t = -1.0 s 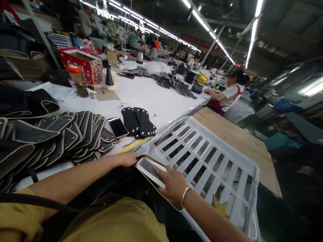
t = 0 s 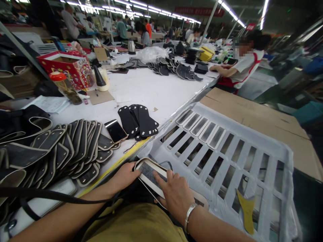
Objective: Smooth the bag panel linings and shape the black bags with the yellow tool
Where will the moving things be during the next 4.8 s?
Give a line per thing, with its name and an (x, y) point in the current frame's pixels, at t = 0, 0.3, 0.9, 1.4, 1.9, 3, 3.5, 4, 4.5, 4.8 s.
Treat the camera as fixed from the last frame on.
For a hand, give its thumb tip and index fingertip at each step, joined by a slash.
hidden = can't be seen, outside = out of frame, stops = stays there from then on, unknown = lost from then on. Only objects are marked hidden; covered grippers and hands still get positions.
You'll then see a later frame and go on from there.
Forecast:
left hand: (141, 170)/(143, 171) (143, 172)/(145, 170) (146, 172)/(145, 170) (142, 178)/(145, 169) (146, 179)/(147, 169) (148, 174)/(144, 168) (146, 174)/(144, 169) (138, 172)/(140, 174) (140, 167)/(137, 175) (139, 167)/(137, 175)

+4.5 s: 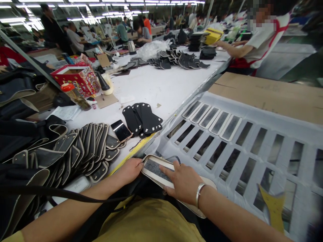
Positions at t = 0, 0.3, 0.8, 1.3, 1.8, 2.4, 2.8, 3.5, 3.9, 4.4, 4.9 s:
left hand: (143, 164)/(141, 172) (143, 163)/(141, 171) (143, 168)/(140, 170) (143, 169)/(142, 170) (143, 162)/(147, 165) (147, 160)/(143, 169) (147, 158)/(142, 166) (147, 160)/(141, 168) (148, 158)/(144, 167) (146, 160)/(146, 165) (145, 164)/(142, 169)

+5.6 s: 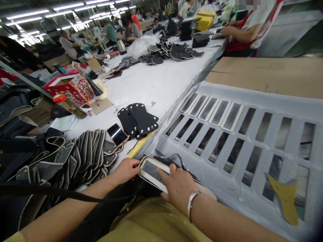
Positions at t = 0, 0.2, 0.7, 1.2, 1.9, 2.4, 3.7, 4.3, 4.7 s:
cream-edged gray base panel: (173, 183) (173, 182) (172, 182) (172, 182) (171, 185) (169, 182) (175, 191) (174, 187) (173, 186)
black bag: (145, 189) (145, 188) (144, 187) (145, 188) (144, 192) (143, 190) (168, 202) (176, 206) (174, 205)
left hand: (141, 168)/(141, 172) (141, 168)/(139, 174) (141, 159)/(137, 168) (143, 161)/(139, 164) (146, 162)/(141, 161) (140, 169)/(140, 163) (153, 192)/(156, 177) (151, 198)/(171, 184) (154, 200)/(172, 185)
right hand: (163, 195)/(159, 170) (163, 194)/(159, 169) (163, 193)/(158, 168) (164, 194)/(158, 168) (162, 194)/(157, 168) (161, 195)/(156, 169) (200, 197)/(203, 207) (224, 240)/(208, 224) (206, 213)/(209, 213)

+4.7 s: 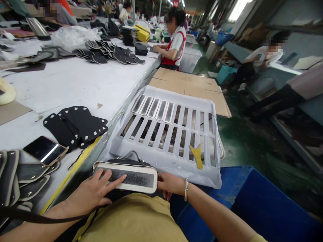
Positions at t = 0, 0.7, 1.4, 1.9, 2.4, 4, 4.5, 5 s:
left hand: (109, 200)/(124, 177) (104, 200)/(123, 177) (107, 201)/(125, 175) (106, 202)/(125, 175) (106, 203)/(125, 175) stops
right hand: (153, 184)/(155, 184) (134, 164)/(141, 165) (154, 177)/(155, 184) (160, 178)/(161, 184) (160, 176)/(161, 186) (149, 184)/(147, 177) (152, 181)/(149, 177) (158, 171)/(152, 168)

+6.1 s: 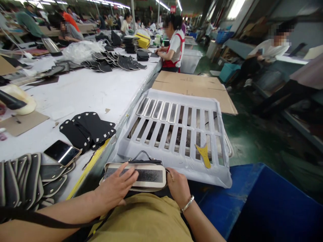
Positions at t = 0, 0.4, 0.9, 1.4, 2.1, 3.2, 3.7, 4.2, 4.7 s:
cream-edged gray base panel: (135, 175) (134, 177) (135, 177) (135, 179) (133, 176) (128, 176) (128, 176) stops
black bag: (141, 192) (144, 194) (147, 194) (147, 197) (147, 196) (143, 195) (146, 197) (146, 194) (147, 194)
left hand: (126, 204)/(137, 180) (144, 203)/(153, 176) (144, 202)/(157, 180) (143, 201)/(158, 178) (147, 198)/(156, 176) (146, 186)/(155, 178) (149, 192)/(154, 177) (149, 183)/(153, 179) (151, 183)/(155, 176)
right hand: (169, 173)/(164, 169) (169, 173)/(164, 172) (169, 169)/(164, 167) (170, 177)/(166, 172) (163, 169)/(165, 177) unknown

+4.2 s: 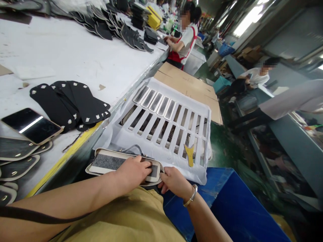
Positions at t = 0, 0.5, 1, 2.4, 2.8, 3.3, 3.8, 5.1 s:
right hand: (161, 177)/(160, 181) (161, 175)/(160, 181) (161, 173)/(160, 178) (159, 166)/(157, 176) (157, 163)/(159, 172) (154, 158)/(158, 164) (159, 170)/(163, 177) (161, 170)/(161, 175)

